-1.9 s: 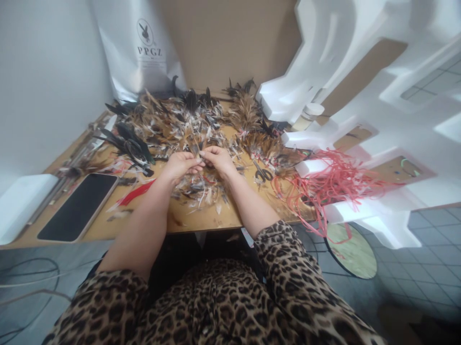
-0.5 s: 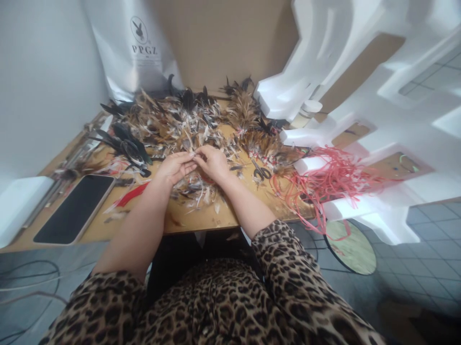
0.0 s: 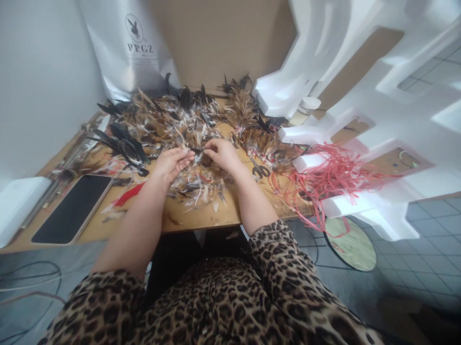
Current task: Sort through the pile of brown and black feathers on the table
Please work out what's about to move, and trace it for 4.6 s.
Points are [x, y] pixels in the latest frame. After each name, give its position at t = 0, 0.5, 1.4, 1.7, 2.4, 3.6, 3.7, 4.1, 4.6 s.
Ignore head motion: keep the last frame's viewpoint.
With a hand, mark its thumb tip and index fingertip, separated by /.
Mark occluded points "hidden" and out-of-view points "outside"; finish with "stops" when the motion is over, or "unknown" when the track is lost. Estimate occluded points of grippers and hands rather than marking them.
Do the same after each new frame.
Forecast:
left hand: [189, 152]/[188, 151] [185, 149]/[183, 150] [188, 151]/[186, 151] [189, 154]/[189, 152] [194, 152]/[192, 153] [197, 156]/[197, 157] [197, 157]/[196, 157] [197, 156]/[195, 157] [194, 153]/[193, 155]
right hand: [206, 152]/[205, 150] [210, 154]/[208, 155] [205, 148]/[201, 148] [202, 147]/[197, 148] [196, 144]/[199, 150] [194, 147]/[198, 152] [194, 148]/[198, 152] [197, 146]/[199, 149] [221, 148]/[224, 153]

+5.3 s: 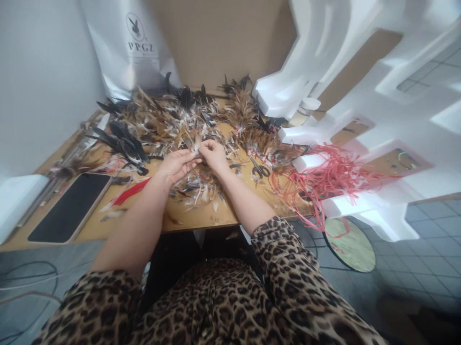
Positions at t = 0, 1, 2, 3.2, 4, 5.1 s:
right hand: [198, 146]/[199, 149] [195, 146]/[200, 150] [196, 149]/[199, 150] [213, 138]/[216, 140] [202, 158]/[204, 159] [209, 151]/[208, 150]

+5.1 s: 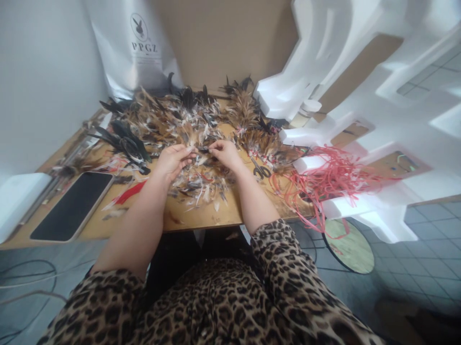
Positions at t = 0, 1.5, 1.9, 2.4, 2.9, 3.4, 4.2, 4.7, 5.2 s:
right hand: [211, 151]/[209, 150] [208, 146]/[203, 139] [199, 146]/[201, 151] [198, 162]/[195, 161] [201, 147]/[202, 149] [196, 147]/[201, 150] [198, 148]/[203, 151] [205, 149]/[204, 149] [203, 160]/[201, 162]

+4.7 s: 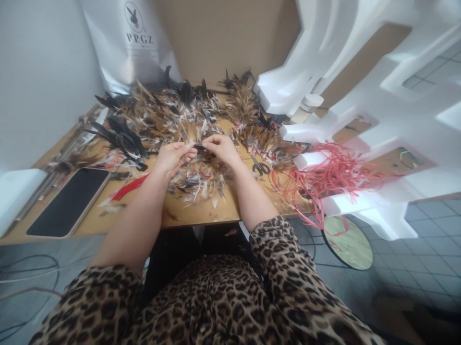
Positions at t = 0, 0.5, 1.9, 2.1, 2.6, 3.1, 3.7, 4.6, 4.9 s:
left hand: [193, 147]/[193, 149] [188, 145]/[188, 146] [196, 148]/[196, 148] [192, 147]/[192, 147] [195, 150]/[195, 152] [195, 149]/[194, 152] [186, 145]/[187, 146] [187, 145]/[185, 145] [182, 140]/[180, 139]
right hand: [202, 145]/[202, 145] [201, 156]/[199, 158] [197, 141]/[200, 146] [198, 139]/[201, 145] [195, 144]/[199, 146] [204, 142]/[203, 143] [225, 151]/[222, 150] [204, 142]/[208, 145] [201, 151]/[205, 151]

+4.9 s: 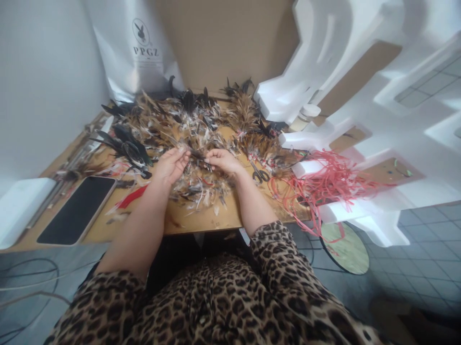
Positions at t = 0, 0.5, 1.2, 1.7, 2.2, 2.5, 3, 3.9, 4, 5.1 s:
bunch of brown feathers: [189, 146] [192, 145] [187, 142] [198, 145] [198, 148] [195, 147] [192, 146] [191, 145] [191, 145] [198, 147]
left hand: [186, 150]/[184, 149] [184, 149]/[184, 149] [172, 144]/[172, 142] [190, 152]/[190, 150] [199, 159]/[199, 160] [202, 162]/[200, 165] [197, 158]/[197, 161] [192, 156]/[191, 158] [192, 156]/[192, 158] [204, 161]/[203, 163]
right hand: [204, 160]/[207, 160] [204, 161]/[208, 160] [204, 152]/[205, 152] [199, 151]/[201, 153] [202, 155]/[204, 158] [202, 157]/[204, 157] [210, 150]/[210, 152] [215, 162]/[214, 165] [212, 155]/[213, 157] [201, 152]/[206, 157]

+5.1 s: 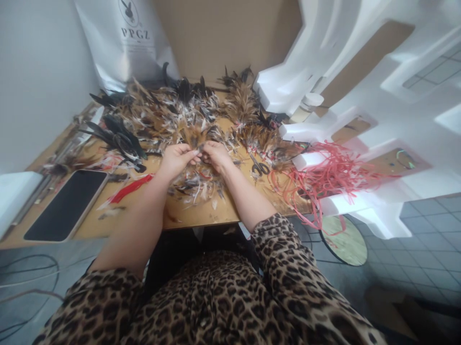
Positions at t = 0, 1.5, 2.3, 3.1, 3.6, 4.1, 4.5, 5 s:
bunch of brown feathers: [194, 138] [188, 135] [192, 138] [190, 137] [190, 136] [186, 134] stops
left hand: [201, 153]/[199, 155] [189, 147]/[190, 150] [194, 152]/[196, 151] [192, 151]/[192, 152] [195, 151]/[194, 153] [190, 148]/[190, 150] [190, 148]/[189, 150] [186, 146]/[186, 146]
right hand: [198, 143]/[203, 149] [202, 162]/[199, 162] [197, 140]/[200, 145] [193, 143]/[199, 146] [198, 144]/[201, 147] [217, 152]/[217, 153] [208, 144]/[213, 148] [216, 137]/[213, 135]

